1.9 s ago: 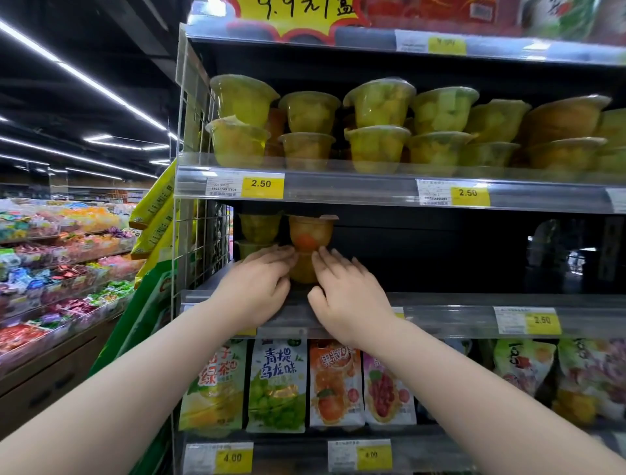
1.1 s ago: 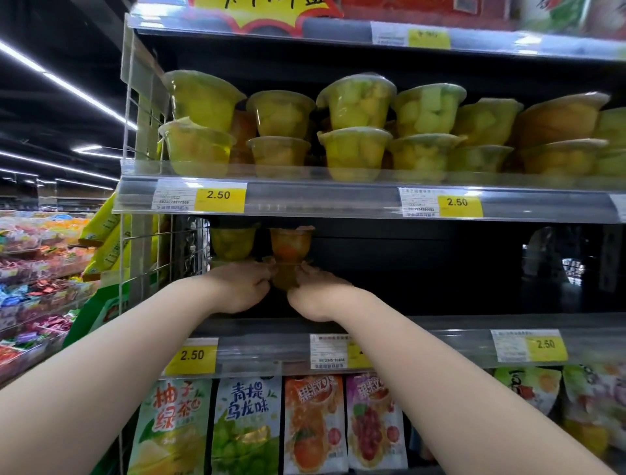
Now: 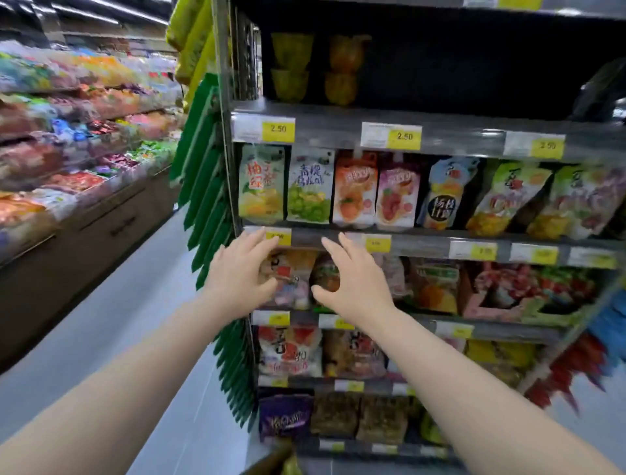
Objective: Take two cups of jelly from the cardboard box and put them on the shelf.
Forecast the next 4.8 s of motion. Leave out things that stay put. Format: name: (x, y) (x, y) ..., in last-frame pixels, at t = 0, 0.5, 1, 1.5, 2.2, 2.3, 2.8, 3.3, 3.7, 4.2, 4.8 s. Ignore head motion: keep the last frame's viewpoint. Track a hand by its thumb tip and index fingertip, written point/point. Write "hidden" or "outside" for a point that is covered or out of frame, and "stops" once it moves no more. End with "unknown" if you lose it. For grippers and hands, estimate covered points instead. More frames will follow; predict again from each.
yellow jelly cup: hidden outside outside outside outside outside outside outside outside (288, 388) (416, 219)
orange jelly cup: hidden outside outside outside outside outside outside outside outside (351, 407) (616, 237)
left hand: (275, 275)/(277, 233) (242, 457)/(241, 404) outside outside outside outside outside outside outside/(250, 473) (298, 407)/(291, 351) (444, 240)/(390, 162)
right hand: (310, 281)/(322, 233) (294, 451)/(302, 393) outside outside outside outside outside outside outside (329, 435)/(371, 372) (538, 276)/(615, 166)

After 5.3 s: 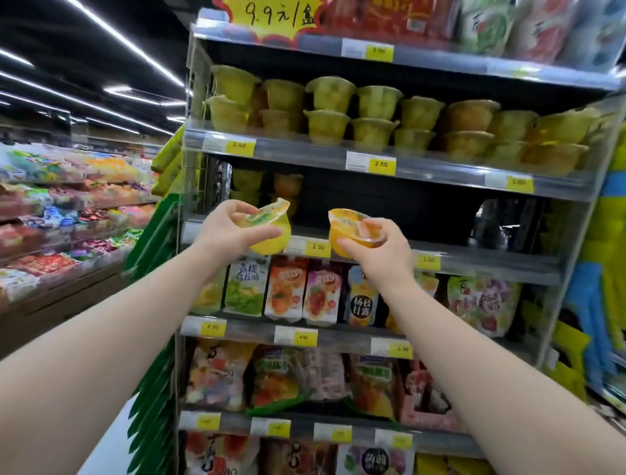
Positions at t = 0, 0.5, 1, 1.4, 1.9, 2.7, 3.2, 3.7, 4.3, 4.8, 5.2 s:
yellow jelly cup: (267, 227) (270, 203) (281, 204) (319, 205) (345, 190) (328, 191) stops
orange jelly cup: (352, 232) (326, 210) (321, 212) (322, 213) (322, 214) (319, 213) (318, 209) (317, 206) (317, 213) stops
left hand: (281, 229)/(260, 211) (284, 198)/(263, 186) (293, 204)/(279, 189) (327, 200)/(313, 180) (308, 214)/(313, 195) (309, 215)/(319, 197) (310, 210)/(318, 202) (306, 210)/(312, 207) (234, 289)/(227, 247) (139, 464)/(143, 397) outside
right hand: (341, 236)/(362, 218) (321, 205)/(336, 197) (316, 212)/(331, 199) (318, 211)/(321, 202) (335, 194)/(347, 189) (324, 218)/(326, 204) (320, 211)/(324, 210) (323, 207)/(325, 215) (280, 296)/(291, 253) (203, 463)/(226, 398) outside

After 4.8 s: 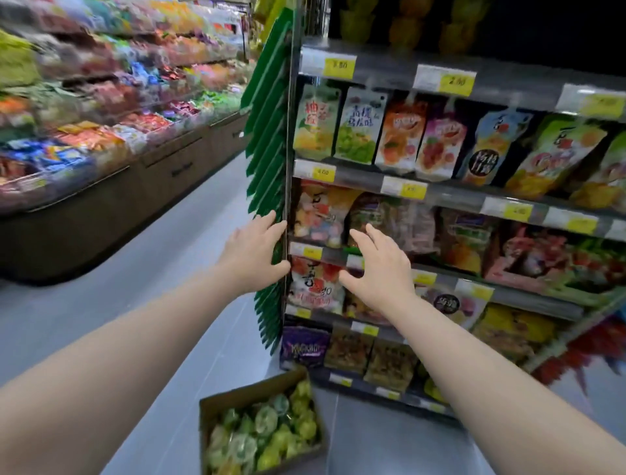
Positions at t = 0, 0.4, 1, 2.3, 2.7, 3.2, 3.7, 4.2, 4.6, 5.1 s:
yellow jelly cup: hidden (215, 445) (215, 445) (232, 423) (229, 425) (241, 386) (273, 276) (411, 175) (495, 82) (484, 21)
yellow-green jelly cup: (266, 420) (266, 420) (266, 420) (259, 423) (259, 423) (279, 399) (319, 309) (493, 212) (567, 113) (573, 27)
left hand: (290, 259)/(283, 216) (228, 311)/(233, 277) (229, 406)/(233, 380) (238, 439)/(229, 410) (235, 436)/(227, 412) (248, 394)/(237, 378) (281, 285)/(278, 267) (422, 180)/(393, 152) (499, 89)/(467, 66) (495, 19)/(466, 5)
right hand: (337, 267)/(350, 226) (279, 318)/(293, 292) (265, 414)/(272, 391) (271, 430)/(262, 404) (269, 430)/(261, 403) (268, 408)/(293, 394) (301, 314)/(342, 303) (466, 229)/(516, 191) (544, 123)/(590, 106) (564, 22)/(592, 18)

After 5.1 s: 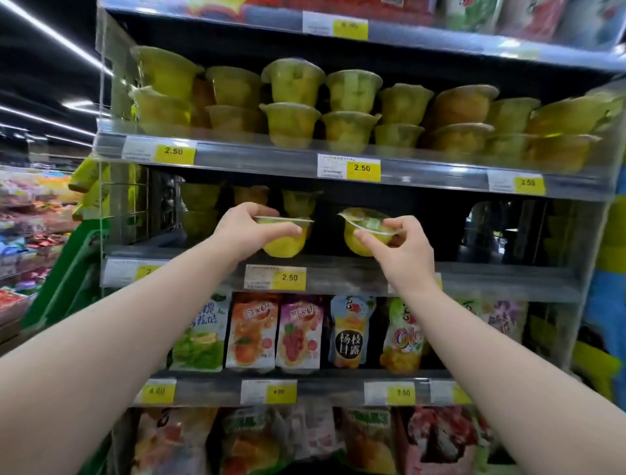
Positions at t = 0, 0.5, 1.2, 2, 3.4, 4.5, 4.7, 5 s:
yellow jelly cup: (284, 236) (288, 226) (342, 223) (348, 207) (354, 204) (336, 237) hidden hidden
yellow-green jelly cup: (369, 231) (343, 234) (341, 234) (340, 234) (347, 228) (331, 258) hidden hidden
left hand: (302, 228)/(280, 212) (295, 224)/(279, 212) (348, 224)/(332, 196) (322, 244)/(331, 218) (326, 235)/(335, 221) outside outside outside
right hand: (359, 230)/(381, 225) (332, 226)/(350, 222) (336, 239)/(344, 224) (337, 214)/(349, 215) (351, 230)/(354, 240) outside outside outside

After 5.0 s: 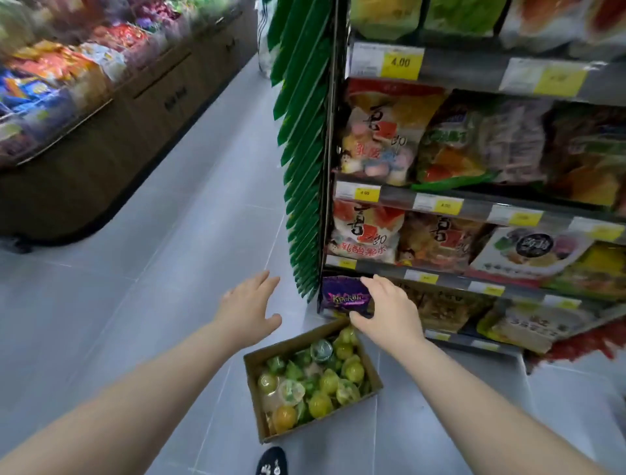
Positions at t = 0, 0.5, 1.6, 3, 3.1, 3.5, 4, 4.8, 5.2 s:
yellow jelly cup: (267, 382) (267, 382) (264, 374) (287, 312) (294, 304) (344, 213) outside outside outside
yellow-green jelly cup: (291, 392) (291, 392) (291, 392) (316, 328) (325, 318) (396, 245) outside hidden outside
left hand: (280, 311)/(277, 271) (270, 380)/(266, 353) (274, 391)/(271, 372) (287, 307)/(289, 298) (295, 291)/(295, 287) (369, 210)/(346, 199) outside unknown
right hand: (348, 308)/(360, 272) (316, 365)/(322, 343) (301, 379)/(297, 365) (312, 345)/(318, 311) (318, 335)/(329, 301) (379, 273)/(413, 220) outside unknown

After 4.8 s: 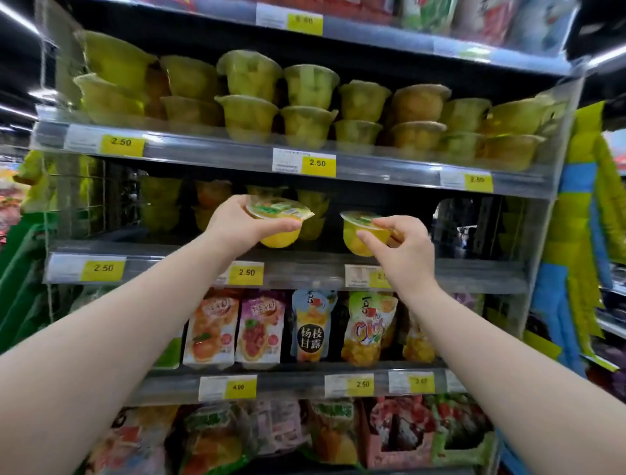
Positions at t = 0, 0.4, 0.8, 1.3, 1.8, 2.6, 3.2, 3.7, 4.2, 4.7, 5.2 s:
yellow jelly cup: (279, 221) (292, 220) (314, 220) (366, 223) (367, 205) (362, 207) (359, 205) (363, 210) (363, 210) hidden hidden
yellow-green jelly cup: (365, 233) (351, 234) (351, 233) (352, 234) (353, 235) (355, 235) (353, 228) (357, 233) (357, 233) hidden hidden
left hand: (299, 221)/(263, 198) (308, 220)/(287, 200) (331, 213)/(304, 199) (383, 226)/(351, 200) (333, 230)/(343, 215) (334, 233)/(344, 221) (340, 228)/(347, 221) (321, 246)/(327, 224) outside/(214, 401) outside outside
right hand: (361, 231)/(370, 223) (346, 227)/(356, 219) (352, 228)/(358, 212) (362, 238)/(370, 222) (357, 210)/(371, 206) (365, 239)/(363, 222) (355, 232)/(352, 217) (356, 262)/(356, 243) outside/(296, 388) outside outside

